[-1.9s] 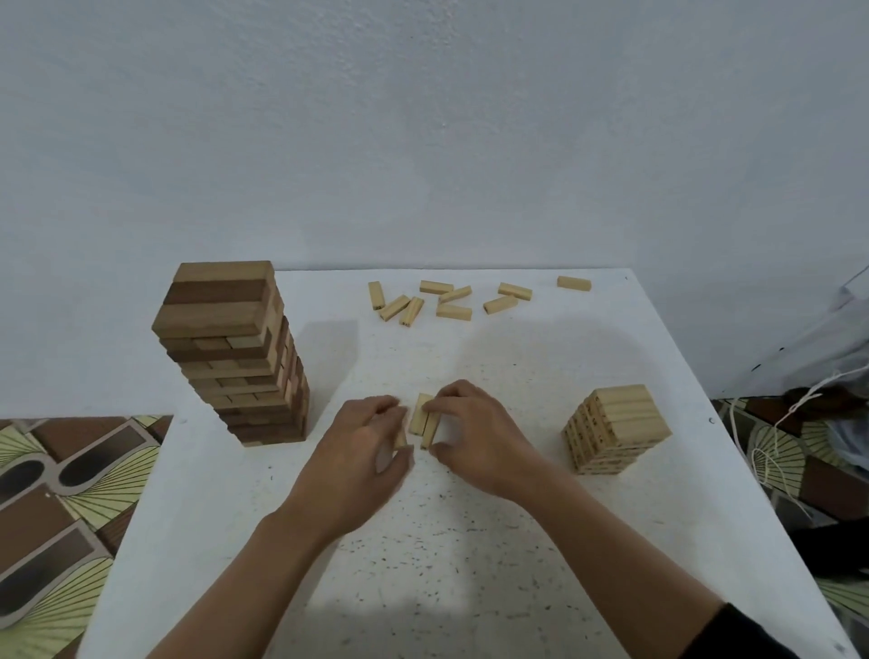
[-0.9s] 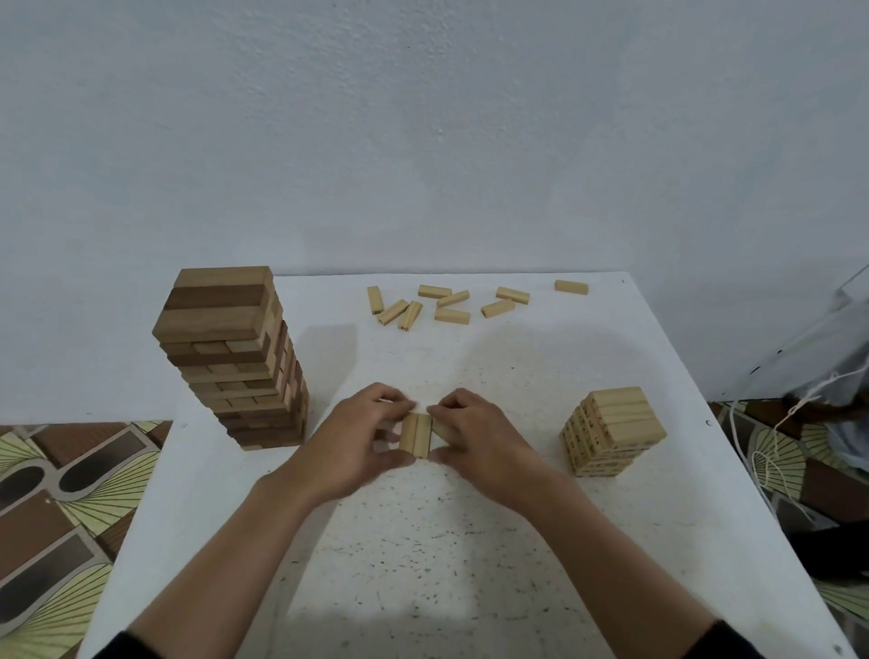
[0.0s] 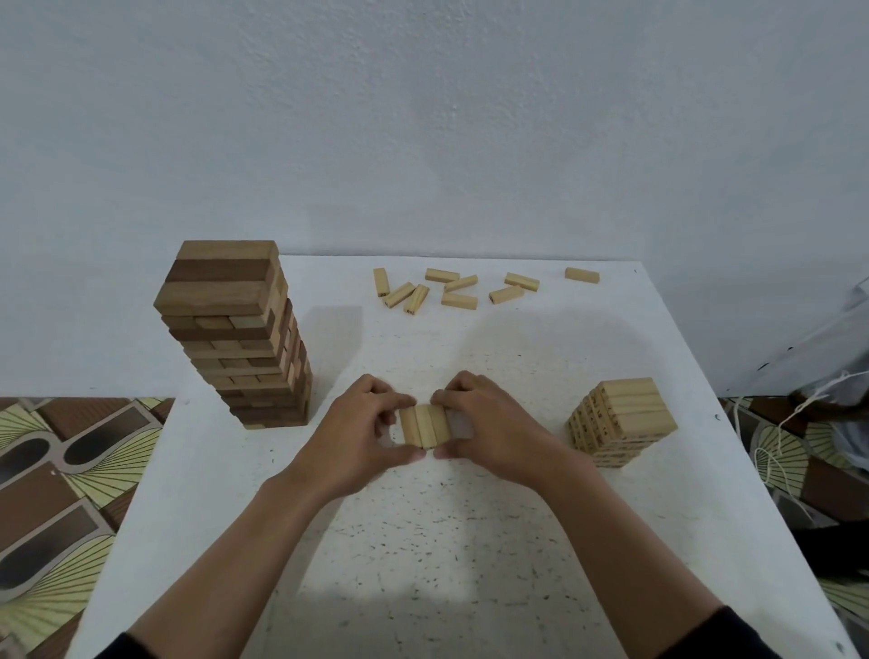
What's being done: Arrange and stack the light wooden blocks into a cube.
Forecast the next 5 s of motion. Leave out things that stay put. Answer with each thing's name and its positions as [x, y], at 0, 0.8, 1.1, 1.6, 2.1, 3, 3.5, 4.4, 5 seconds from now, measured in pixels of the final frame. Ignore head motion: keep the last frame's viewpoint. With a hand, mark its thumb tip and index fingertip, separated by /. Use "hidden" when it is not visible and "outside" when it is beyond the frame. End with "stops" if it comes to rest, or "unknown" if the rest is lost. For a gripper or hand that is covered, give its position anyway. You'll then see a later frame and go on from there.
light wooden block: [410, 427] [415, 422] [468, 379] [642, 379] [626, 402] stops
light wooden block: [425, 425] [431, 421] [489, 376] [662, 379] [645, 402] stops
light wooden block: [440, 424] [446, 420] [508, 375] [680, 378] [663, 400] stops
light wooden block: [506, 295] [506, 295] [506, 295] [506, 295] [506, 295] [506, 295] [506, 295] [499, 313] [494, 327]
light wooden block: [521, 281] [521, 281] [521, 281] [521, 281] [521, 281] [521, 281] [521, 281] [524, 281] [506, 331]
light wooden block: [582, 274] [582, 274] [582, 274] [582, 274] [582, 274] [582, 274] [582, 274] [587, 295] [574, 318]
left hand: [428, 449]/[419, 394] [438, 454]/[433, 393] [490, 416]/[488, 344] [687, 420]/[659, 343] [668, 434]/[632, 365] [667, 436]/[634, 362] [645, 400]/[618, 346] [528, 315]/[532, 280] [508, 360]/[514, 327]
right hand: [429, 446]/[426, 400] [426, 443]/[424, 393] [485, 407]/[478, 339] [674, 413]/[646, 351] [655, 432]/[630, 372] [656, 431]/[630, 368] [670, 372]/[653, 339] [603, 308]/[588, 293] [572, 312]/[571, 304]

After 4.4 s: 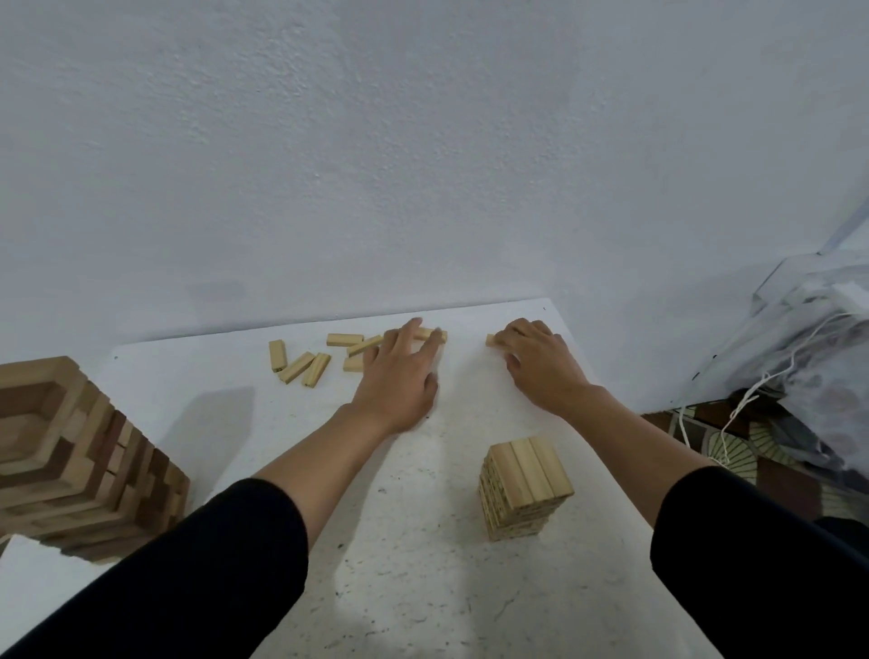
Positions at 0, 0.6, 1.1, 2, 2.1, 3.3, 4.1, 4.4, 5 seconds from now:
light wooden block: [403, 374] [396, 391] [297, 494] [279, 534] [280, 530] [314, 540] [312, 508] stops
light wooden block: [430, 334] [412, 393] [315, 500] [297, 525] [298, 523] [315, 521] [312, 492] stops
light wooden block: [497, 340] [472, 373] [349, 467] [314, 523] [314, 523] [312, 504] [311, 477] stops
left hand: [433, 372]/[435, 334] [410, 428]/[417, 389] [301, 534]/[324, 502] [300, 562]/[289, 494] [299, 555]/[292, 492] [293, 563]/[270, 495] [291, 525]/[280, 471] [288, 522]/[282, 471] [295, 530]/[277, 464]
right hand: [512, 352]/[497, 338] [467, 368]/[468, 359] [353, 458]/[332, 452] [295, 557]/[298, 498] [290, 559]/[298, 501] [336, 545]/[354, 472] [332, 510]/[344, 453] [332, 512]/[343, 454] [318, 515]/[344, 444]

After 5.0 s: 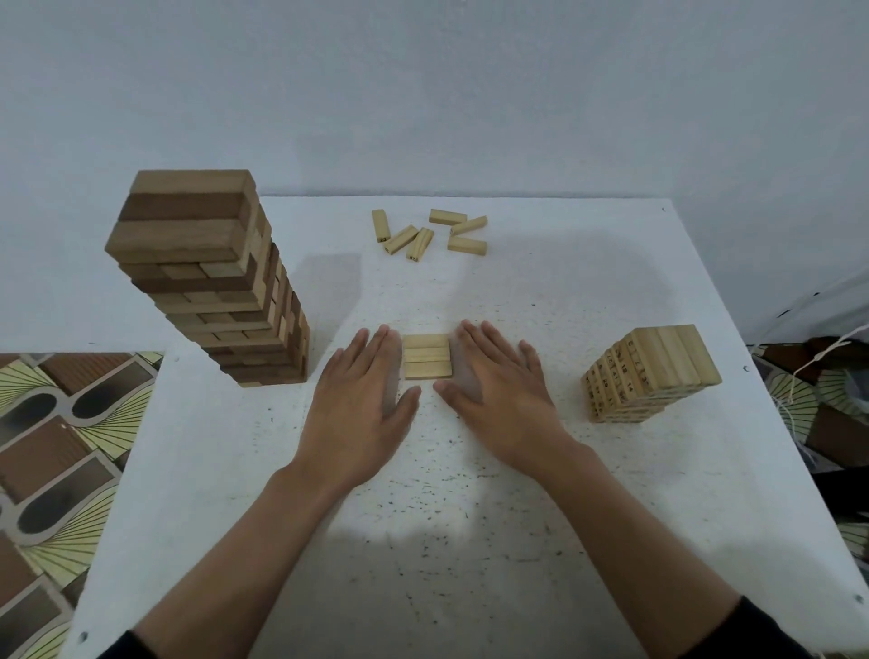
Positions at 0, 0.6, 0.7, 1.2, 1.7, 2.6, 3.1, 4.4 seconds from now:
light wooden block: [426, 370] [427, 369] [427, 370] [435, 369] [543, 314] [693, 367] stops
light wooden block: [426, 355] [427, 356] [428, 356] [436, 353] [542, 293] [688, 348] stops
light wooden block: [425, 341] [427, 342] [428, 341] [436, 338] [539, 270] [681, 329] stops
left hand: [417, 383]/[393, 325] [419, 371]/[415, 326] [419, 371]/[416, 327] [429, 372]/[423, 334] [535, 323]/[523, 261] [712, 380]/[669, 311] [707, 383]/[664, 310] [420, 277]/[412, 247]
right hand: [438, 374]/[458, 316] [430, 375]/[435, 326] [431, 375]/[436, 327] [440, 372]/[450, 328] [557, 317]/[548, 269] [717, 378]/[687, 322] [712, 380]/[685, 320] [469, 265]/[469, 238]

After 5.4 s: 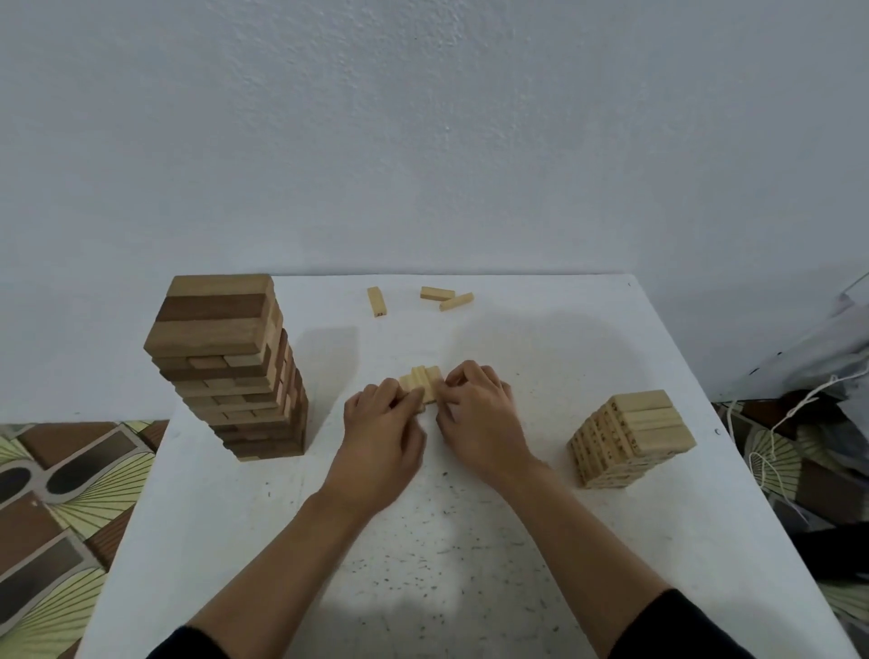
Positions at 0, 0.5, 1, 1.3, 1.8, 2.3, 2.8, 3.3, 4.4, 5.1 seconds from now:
light wooden block: [407, 385] [412, 463] [409, 452] [411, 458] [513, 407] [659, 410] [645, 417] stops
light wooden block: [422, 383] [426, 451] [423, 448] [427, 457] [536, 406] [681, 409] [667, 415] stops
light wooden block: [437, 379] [441, 450] [438, 447] [440, 453] [555, 404] [699, 407] [686, 413] [684, 416] [693, 419] [682, 416]
left hand: [413, 419]/[426, 401] [424, 492]/[420, 454] [425, 475]/[418, 429] [434, 484]/[424, 444] [542, 450]/[526, 378] [702, 440]/[662, 373] [701, 444]/[650, 379] [708, 452]/[647, 380] [716, 458]/[649, 375] [707, 457]/[647, 384]
right hand: [442, 403]/[435, 396] [443, 475]/[437, 461] [430, 482]/[424, 425] [430, 481]/[424, 443] [538, 443]/[526, 382] [697, 440]/[665, 379] [679, 444]/[650, 381] [676, 445]/[645, 383] [681, 458]/[646, 374] [677, 452]/[646, 384]

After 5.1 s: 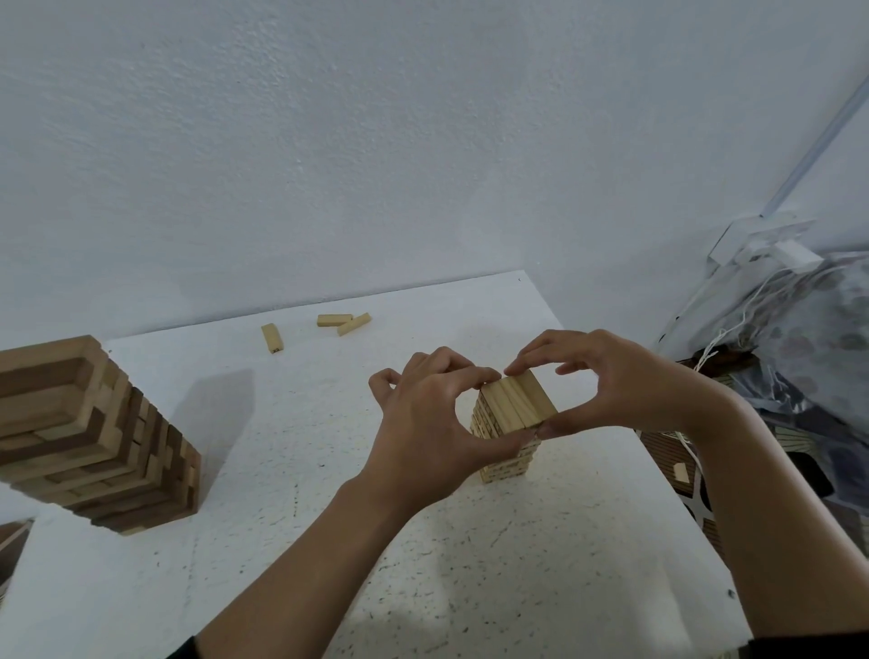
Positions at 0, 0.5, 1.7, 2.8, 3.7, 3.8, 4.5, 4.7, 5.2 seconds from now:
light wooden block: [272, 338] [272, 338] [273, 336] [305, 465] [311, 481] [312, 482] [312, 493] [312, 492] [311, 465]
light wooden block: [353, 323] [353, 323] hidden [330, 481] [326, 475] [326, 476] [310, 478] [310, 478] [309, 451]
light wooden block: [334, 319] [334, 319] [325, 319] [338, 443] [340, 470] [341, 469] [312, 463] [308, 462] [307, 437]
left hand: [545, 431]/[504, 373] [499, 414]/[469, 355] [302, 369]/[287, 347] [328, 497]/[320, 470] [339, 501]/[321, 466] [354, 504]/[324, 467] [302, 503]/[305, 448] [302, 507]/[274, 453] [291, 477]/[278, 435]
right hand: [535, 432]/[503, 373] [508, 382]/[496, 337] [325, 339]/[331, 312] [357, 467]/[323, 463] [345, 471]/[346, 444] [352, 459]/[349, 425] [336, 492]/[355, 431] [333, 494]/[351, 428] [332, 465]/[336, 417]

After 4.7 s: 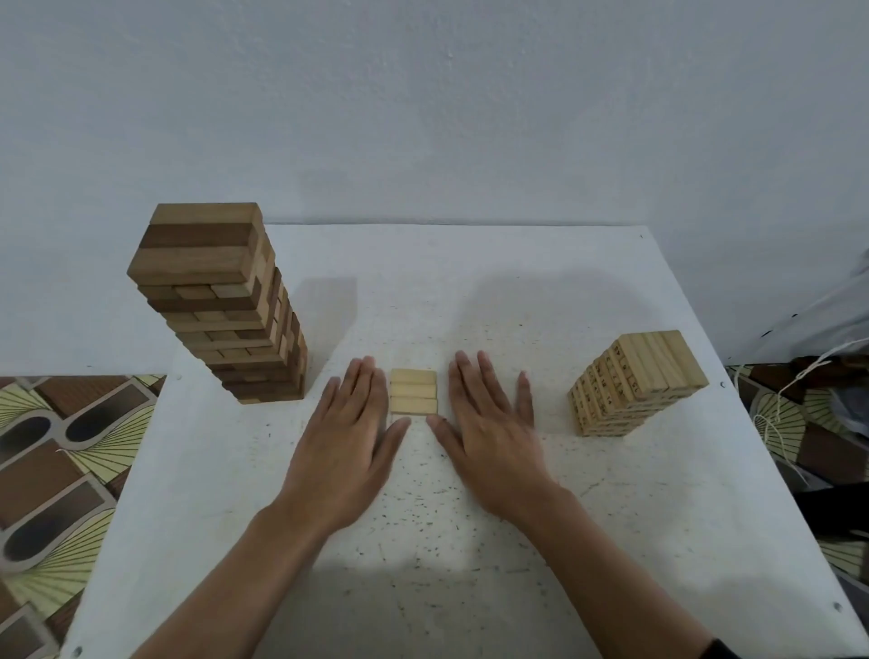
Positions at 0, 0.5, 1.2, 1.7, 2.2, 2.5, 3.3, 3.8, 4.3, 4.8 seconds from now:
light wooden block: [413, 405] [412, 380] [411, 379] [412, 380] [418, 381] [445, 339] [674, 360] [671, 371] [666, 373] [647, 370]
light wooden block: [413, 391] [412, 367] [411, 366] [413, 367] [418, 366] [443, 321] [668, 340] [666, 353] [660, 353] [642, 352]
light wooden block: [413, 376] [412, 353] [411, 353] [415, 352] [417, 351] [440, 302] [656, 321] [656, 335] [650, 335] [636, 332]
left hand: [405, 416]/[380, 361] [394, 387]/[381, 346] [403, 390]/[383, 331] [408, 388]/[403, 341] [419, 393]/[407, 349] [439, 351]/[436, 304] [704, 379]/[663, 317] [704, 395]/[661, 325] [688, 394]/[649, 317] [606, 440]/[583, 348]
right hand: [434, 411]/[456, 354] [433, 385]/[439, 340] [413, 382]/[439, 319] [414, 386]/[422, 339] [423, 380]/[425, 336] [452, 336]/[456, 288] [692, 372]/[660, 315] [692, 383]/[667, 324] [693, 388]/[668, 324] [669, 435]/[663, 358]

